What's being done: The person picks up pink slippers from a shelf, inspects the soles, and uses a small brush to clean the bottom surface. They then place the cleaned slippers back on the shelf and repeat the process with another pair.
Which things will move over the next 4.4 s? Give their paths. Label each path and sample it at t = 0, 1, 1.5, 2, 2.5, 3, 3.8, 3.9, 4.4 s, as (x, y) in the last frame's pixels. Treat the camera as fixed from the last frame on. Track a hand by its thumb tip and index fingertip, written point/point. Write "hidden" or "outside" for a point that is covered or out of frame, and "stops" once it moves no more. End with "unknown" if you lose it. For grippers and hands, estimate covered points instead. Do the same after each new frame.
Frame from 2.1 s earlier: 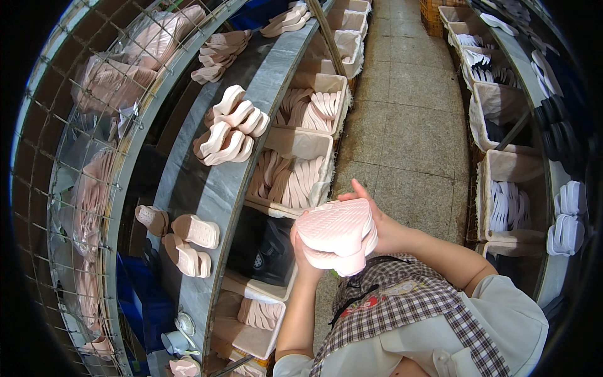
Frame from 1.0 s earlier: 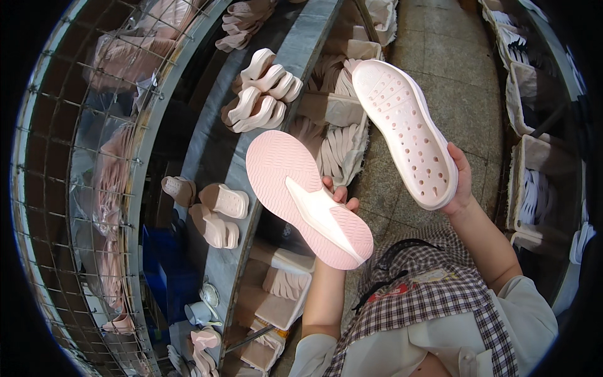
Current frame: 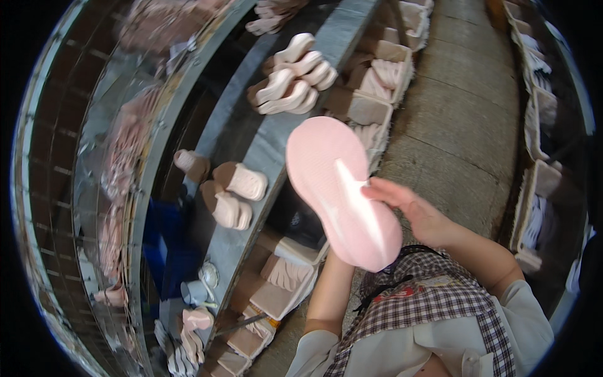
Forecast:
pink shoe sole: (282, 190) (228, 178) (230, 173) stops
pink shoe sole: (341, 194) (243, 182) (249, 181) stops
pink shoe sole: (189, 163) hidden hidden (195, 166) (176, 150) (267, 128) (407, 178) (406, 180) (407, 187)
pink shoe sole: (201, 171) hidden hidden (203, 170) (183, 149) (302, 131) (427, 193) (426, 195) (424, 201)
left hand: (338, 193)/(357, 180) (221, 208)/(213, 208) (205, 206)/(195, 207) (199, 178)/(203, 177) (175, 168)/(184, 161) (274, 195)/(288, 179) (379, 183)/(382, 172) (381, 185)/(386, 176) (384, 194)/(393, 189)
right hand: (402, 206)/(374, 186) (221, 164)/(226, 175) (229, 143)/(240, 141) (422, 107)/(430, 109) (437, 106)/(440, 103) (516, 75)/(498, 55) (431, 167)/(399, 172) (432, 168)/(401, 175) (432, 176)/(404, 186)

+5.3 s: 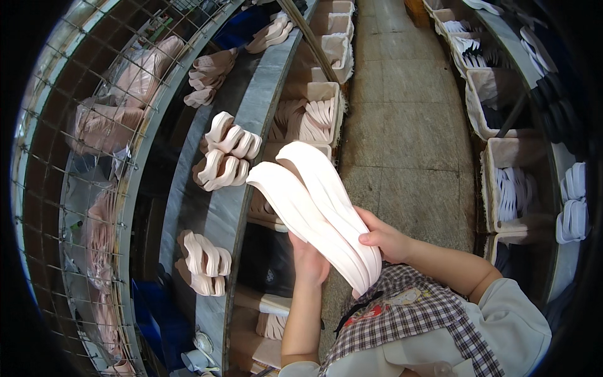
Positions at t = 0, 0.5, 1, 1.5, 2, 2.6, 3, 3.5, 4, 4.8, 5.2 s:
pink shoe sole: (303, 221) (304, 225) (304, 236) (289, 243) (298, 236) (289, 250) (283, 259) (266, 242) (293, 237) (317, 241) (307, 246)
pink shoe sole: (332, 203) (331, 200) (331, 204) (322, 231) (315, 211) (283, 235) (286, 223) (356, 160) (316, 218) (344, 216) (341, 219)
left hand: (316, 228)/(302, 207) (320, 232)/(292, 211) (319, 240)/(299, 218) (300, 230)/(312, 217) (305, 226)/(299, 210) (302, 234)/(304, 215) (305, 230)/(310, 212) (266, 255)/(271, 215) (307, 220)/(321, 206) (309, 252)/(287, 220) (298, 255)/(278, 228)
right hand: (358, 237)/(336, 209) (357, 240)/(339, 212) (359, 245)/(339, 217) (353, 223)/(330, 215) (350, 254)/(333, 219) (350, 269)/(315, 228) (334, 274)/(322, 220) (402, 183)/(360, 174) (354, 256)/(336, 214) (365, 222)/(328, 224) (364, 225)/(328, 232)

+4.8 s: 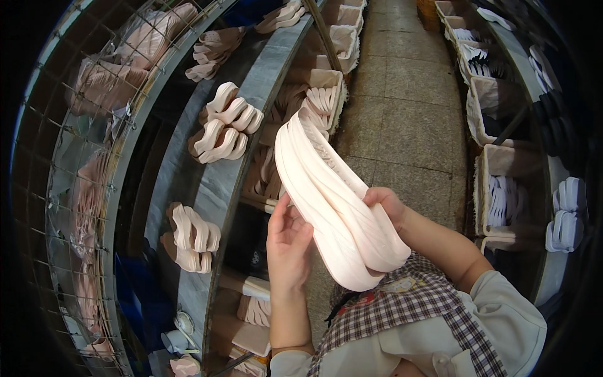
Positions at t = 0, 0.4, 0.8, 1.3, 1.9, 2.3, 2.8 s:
pink shoe sole: (318, 215) (308, 220) (303, 225) (272, 242) (165, 286) (167, 259) (161, 257)
pink shoe sole: (347, 193) (342, 196) (336, 201) (300, 218) (187, 280) (184, 264) (176, 264)
left hand: (311, 225)/(289, 191) (298, 228)/(278, 199) (293, 234)/(274, 205) (265, 250)/(249, 229) (170, 292)/(173, 283) (162, 264)/(169, 257) (201, 294)/(205, 297)
right hand: (368, 200)/(329, 200) (366, 203)/(329, 208) (361, 210)/(321, 210) (321, 227)/(291, 225) (257, 252)/(244, 234) (312, 244)/(309, 242) (383, 237)/(383, 234)

